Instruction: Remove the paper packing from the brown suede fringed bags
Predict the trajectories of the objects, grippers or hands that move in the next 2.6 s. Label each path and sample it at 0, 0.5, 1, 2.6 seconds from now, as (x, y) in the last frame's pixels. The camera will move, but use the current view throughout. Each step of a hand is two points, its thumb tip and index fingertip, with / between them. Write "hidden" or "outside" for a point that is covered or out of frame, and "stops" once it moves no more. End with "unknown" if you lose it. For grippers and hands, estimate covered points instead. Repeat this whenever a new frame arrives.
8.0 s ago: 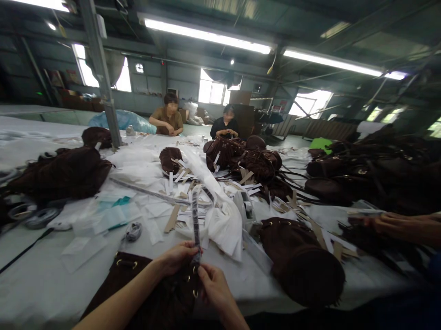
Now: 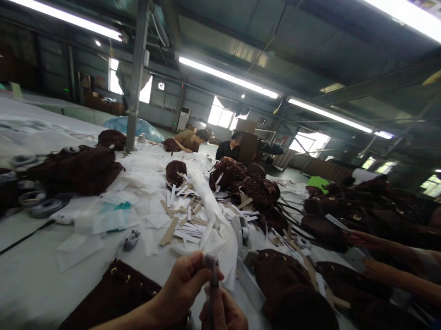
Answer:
long strap wrapped in white paper: (214, 272) (218, 295) (210, 298) (194, 309)
left hand: (214, 269)/(218, 275) (211, 301)/(220, 311) (196, 274)/(202, 269) (204, 267)/(202, 281)

